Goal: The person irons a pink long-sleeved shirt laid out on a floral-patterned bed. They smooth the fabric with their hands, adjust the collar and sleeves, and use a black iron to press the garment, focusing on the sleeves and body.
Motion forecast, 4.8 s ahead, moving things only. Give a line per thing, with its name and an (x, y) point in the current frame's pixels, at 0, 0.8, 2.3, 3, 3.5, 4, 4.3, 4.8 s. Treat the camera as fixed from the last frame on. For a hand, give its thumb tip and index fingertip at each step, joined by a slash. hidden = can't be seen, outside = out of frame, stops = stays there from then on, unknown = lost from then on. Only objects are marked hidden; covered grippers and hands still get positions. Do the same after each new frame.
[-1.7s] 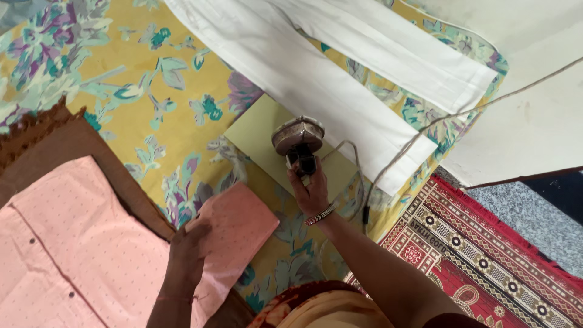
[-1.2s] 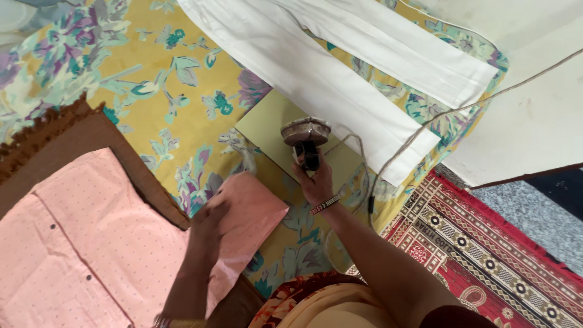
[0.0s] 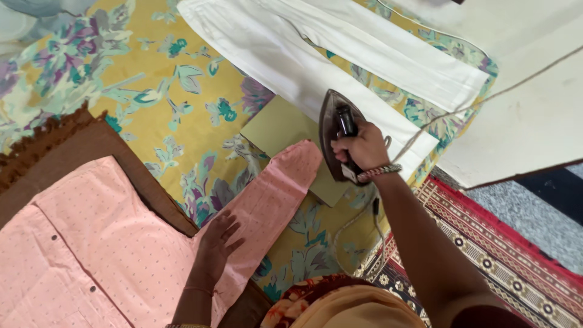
black corded clothes iron: (341, 135) (249, 231) (256, 170) (236, 224) (247, 236) (256, 271) (216, 290) (188, 254)
left hand: (223, 221)/(230, 212) (240, 279)/(207, 238) (242, 272)/(208, 228) (218, 304)/(179, 265) (214, 317)/(176, 285) outside outside outside
right hand: (334, 142)/(338, 136) (223, 220)/(234, 215) (242, 155)/(255, 156) (214, 209)/(234, 207) (223, 221)/(242, 225) (229, 258)/(245, 252) (187, 282)/(206, 267) (158, 243)/(177, 239)

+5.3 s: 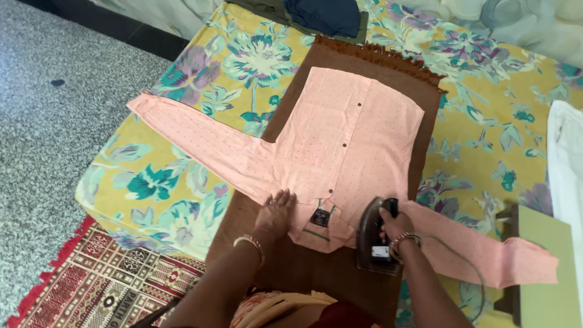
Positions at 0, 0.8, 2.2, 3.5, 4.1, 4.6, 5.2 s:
black corded clothes iron: (377, 235) (322, 224) (291, 146) (295, 150) (327, 136) (323, 145) (326, 134)
pink long-sleeved shirt: (343, 153) (342, 159) (332, 139) (329, 133) (346, 130) (341, 130) (339, 128)
left hand: (290, 227)/(292, 194) (272, 223)/(271, 200) (221, 158)/(221, 166) (213, 162)/(212, 171) stops
right hand: (380, 209)/(383, 221) (328, 192)/(330, 206) (296, 119)/(299, 132) (298, 125)/(308, 137) (335, 108)/(337, 123) (329, 119)/(330, 133) (327, 109)/(339, 118)

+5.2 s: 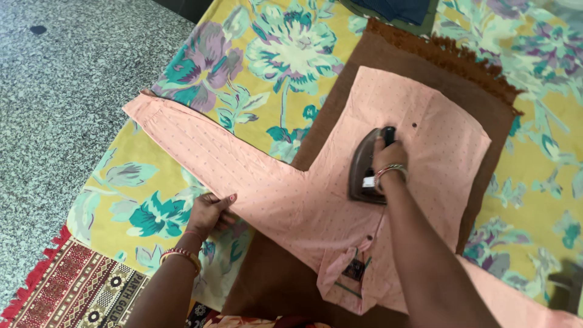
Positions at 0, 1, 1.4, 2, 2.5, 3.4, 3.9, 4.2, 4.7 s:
black corded clothes iron: (371, 166) (347, 201) (359, 154) (315, 215) (338, 161) (303, 224) (317, 203) (315, 229) (332, 205)
pink long-sleeved shirt: (401, 182) (393, 190) (395, 185) (390, 193) (393, 190) (389, 191) (389, 189) (389, 188) (390, 193)
right hand: (378, 137)/(390, 147) (356, 177)/(360, 189) (370, 120)/(370, 135) (320, 189)/(332, 197) (352, 124)/(350, 143) (310, 199)/(321, 208) (323, 174)/(334, 186) (319, 204)/(333, 209) (337, 176)/(349, 189)

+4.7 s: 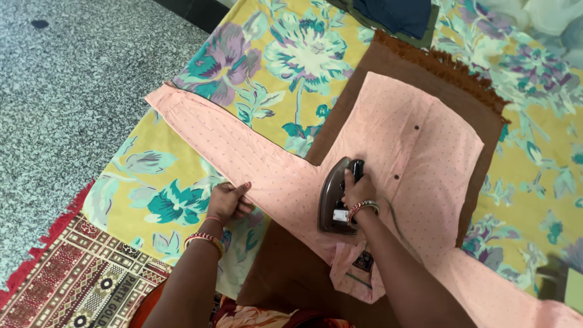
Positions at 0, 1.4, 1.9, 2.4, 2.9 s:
black corded clothes iron: (340, 196) (322, 216) (328, 179) (307, 224) (351, 165)
left hand: (249, 184)/(246, 197) (246, 181)/(246, 192) (247, 187)/(245, 199) (248, 183)/(246, 196) (229, 185)/(221, 194)
right hand: (346, 168)/(355, 181) (326, 192)/(336, 199) (331, 151)/(336, 163) (310, 202)/(319, 211) (359, 139)/(363, 154)

